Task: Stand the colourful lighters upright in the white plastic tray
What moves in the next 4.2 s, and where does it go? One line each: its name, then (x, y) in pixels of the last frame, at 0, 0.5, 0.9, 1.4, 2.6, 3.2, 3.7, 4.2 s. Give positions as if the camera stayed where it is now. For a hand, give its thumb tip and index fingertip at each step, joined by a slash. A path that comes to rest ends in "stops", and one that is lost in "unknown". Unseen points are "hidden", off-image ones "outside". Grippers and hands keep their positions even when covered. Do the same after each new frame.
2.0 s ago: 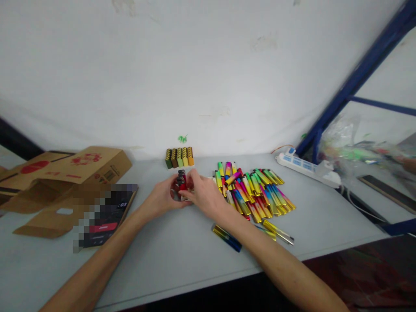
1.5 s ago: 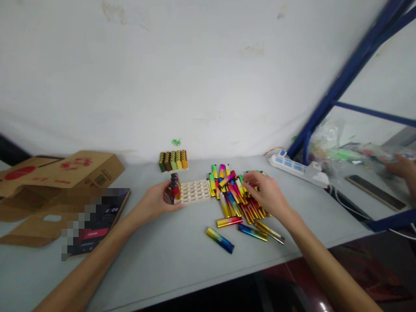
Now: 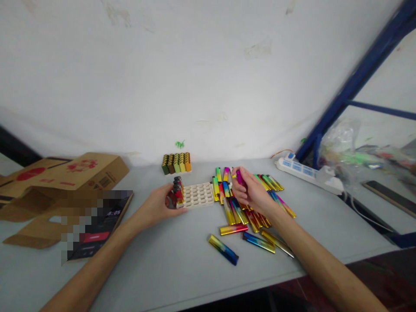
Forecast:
magenta and gold lighter: (240, 179) (252, 179) (247, 182) (216, 186) (182, 199) stops
right hand: (239, 168)/(232, 175) (249, 171)/(253, 186) (242, 172)/(246, 187) (210, 187)/(211, 189) (178, 203)/(182, 202) (174, 206)/(184, 202) (241, 172)/(243, 173) (237, 175)/(238, 172)

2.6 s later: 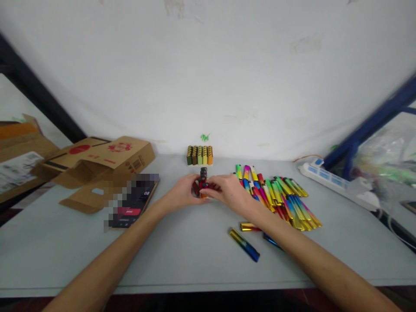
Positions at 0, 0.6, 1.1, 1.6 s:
right hand: (202, 191)/(206, 192) (199, 194)/(207, 192) (262, 171)/(264, 172) (257, 173)/(258, 170)

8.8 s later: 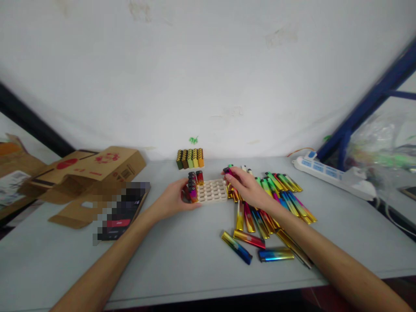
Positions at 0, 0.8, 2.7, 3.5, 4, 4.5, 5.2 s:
magenta and gold lighter: (229, 174) (206, 178) (201, 182) (201, 182) (201, 182) (201, 182) hidden
red and gold lighter: hidden hidden (240, 182) (250, 177) (251, 177) (224, 177) (202, 184)
right hand: (227, 177)/(226, 181) (205, 181)/(207, 174) (237, 186)/(241, 187) (238, 174)/(249, 188) (239, 174)/(249, 185) (217, 178)/(218, 181) (201, 187)/(203, 181)

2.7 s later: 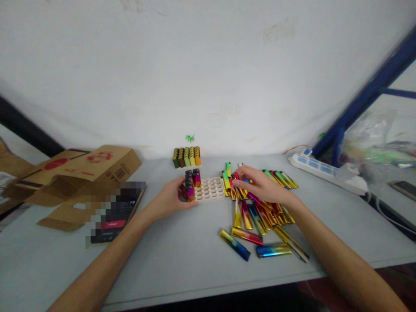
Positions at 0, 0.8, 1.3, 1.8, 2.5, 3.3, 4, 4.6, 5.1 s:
red and gold lighter: (237, 179) (247, 174) (247, 174) (220, 175) (199, 182) stops
magenta and gold lighter: (246, 215) (246, 215) (246, 215) (246, 215) (246, 215) (246, 215) (245, 215) (244, 181) (248, 174)
right hand: (234, 183)/(238, 185) (234, 172)/(246, 185) (236, 171)/(246, 182) (214, 175)/(214, 178) (198, 185)/(199, 179) (236, 188)/(239, 188) (241, 207)/(249, 208) (242, 178)/(242, 184) (241, 169)/(246, 179)

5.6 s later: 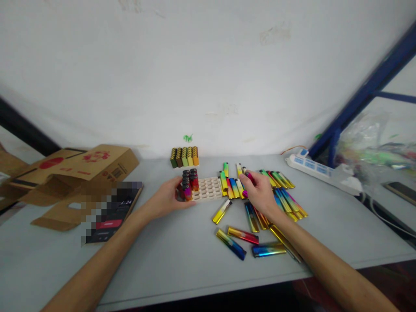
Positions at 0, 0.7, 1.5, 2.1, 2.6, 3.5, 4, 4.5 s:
magenta and gold lighter: (250, 178) (231, 174) (195, 185) (195, 184) (195, 188) stops
magenta and gold lighter: hidden hidden hidden hidden (250, 200) (246, 185) (241, 176) (241, 181)
right hand: (239, 175)/(250, 188) (227, 175)/(223, 177) (193, 189)/(196, 182) (195, 192)/(197, 186) (229, 179)/(231, 177) (239, 185)/(246, 191) (228, 172)/(241, 184) (235, 168)/(242, 187)

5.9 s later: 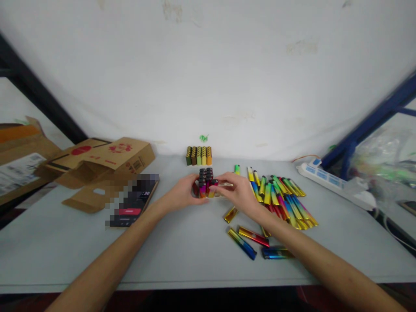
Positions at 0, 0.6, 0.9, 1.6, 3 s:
red and gold lighter: (254, 237) (254, 237) (254, 237) (254, 237) (253, 180)
right hand: (210, 188)/(211, 183) (210, 192)/(216, 186) (209, 195)/(216, 188) (288, 266)/(284, 265) (245, 183)/(242, 178)

